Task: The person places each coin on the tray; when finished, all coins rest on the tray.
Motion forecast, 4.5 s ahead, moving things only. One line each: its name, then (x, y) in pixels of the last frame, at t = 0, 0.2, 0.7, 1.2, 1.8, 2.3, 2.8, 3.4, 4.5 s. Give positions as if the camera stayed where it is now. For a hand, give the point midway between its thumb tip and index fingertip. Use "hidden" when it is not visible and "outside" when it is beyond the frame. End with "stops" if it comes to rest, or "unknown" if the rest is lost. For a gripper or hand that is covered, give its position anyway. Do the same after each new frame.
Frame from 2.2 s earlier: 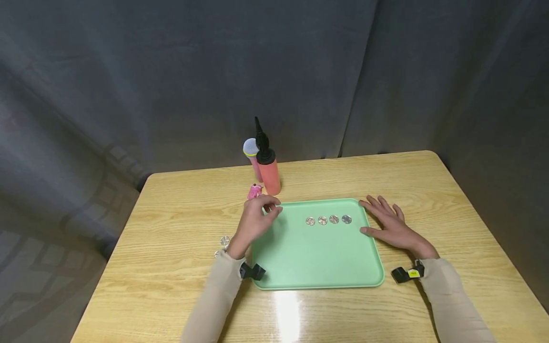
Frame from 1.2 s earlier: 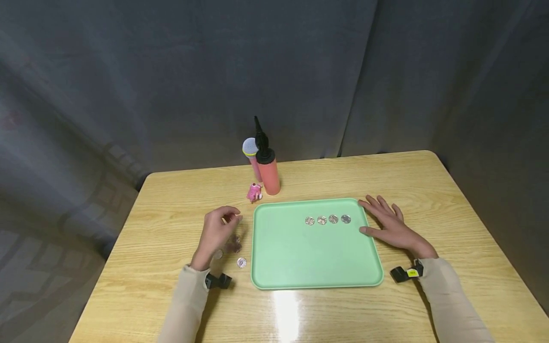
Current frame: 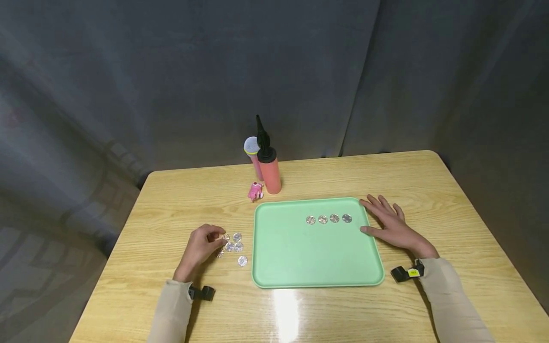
silver coin: (226, 238) (226, 238) (224, 238) (222, 237) (221, 237) (221, 234) (226, 225) (242, 216) (289, 217)
left hand: (226, 240) (226, 240) (225, 240) (223, 240) (219, 239) (219, 235) (225, 226) (241, 215) (292, 216)

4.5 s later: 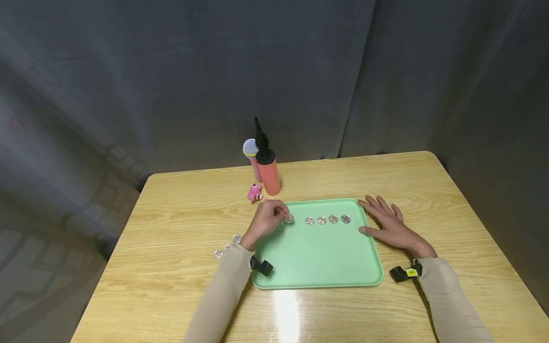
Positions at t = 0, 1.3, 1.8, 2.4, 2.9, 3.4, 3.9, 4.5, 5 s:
left hand: (291, 217) (298, 222) (289, 212) (269, 210) (249, 217) (232, 228) (223, 239) (219, 253) (221, 256)

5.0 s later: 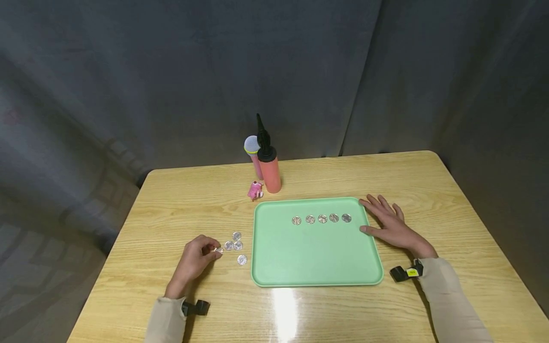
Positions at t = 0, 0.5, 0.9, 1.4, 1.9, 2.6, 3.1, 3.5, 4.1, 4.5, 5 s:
silver coin: (219, 251) (218, 249) (218, 250) (223, 242) (234, 233) (268, 219) (300, 222) (316, 224) (341, 231) (350, 239) (351, 240)
left hand: (221, 254) (219, 253) (219, 252) (221, 242) (233, 233) (269, 219) (303, 220) (319, 223) (342, 229) (352, 237) (357, 242)

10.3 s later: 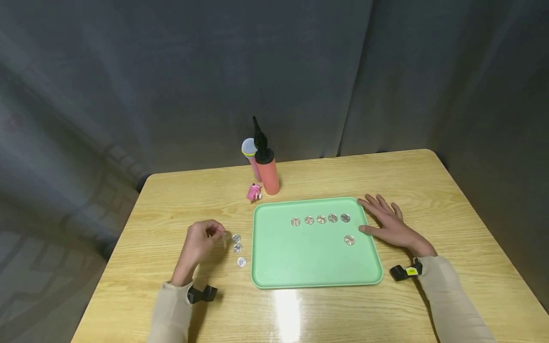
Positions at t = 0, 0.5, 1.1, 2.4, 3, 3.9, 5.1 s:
silver coin: (226, 235) (247, 228) (268, 223) (317, 225) (331, 233) (335, 240) (335, 240)
left hand: (225, 235) (247, 227) (270, 224) (319, 225) (334, 233) (342, 241) (316, 214)

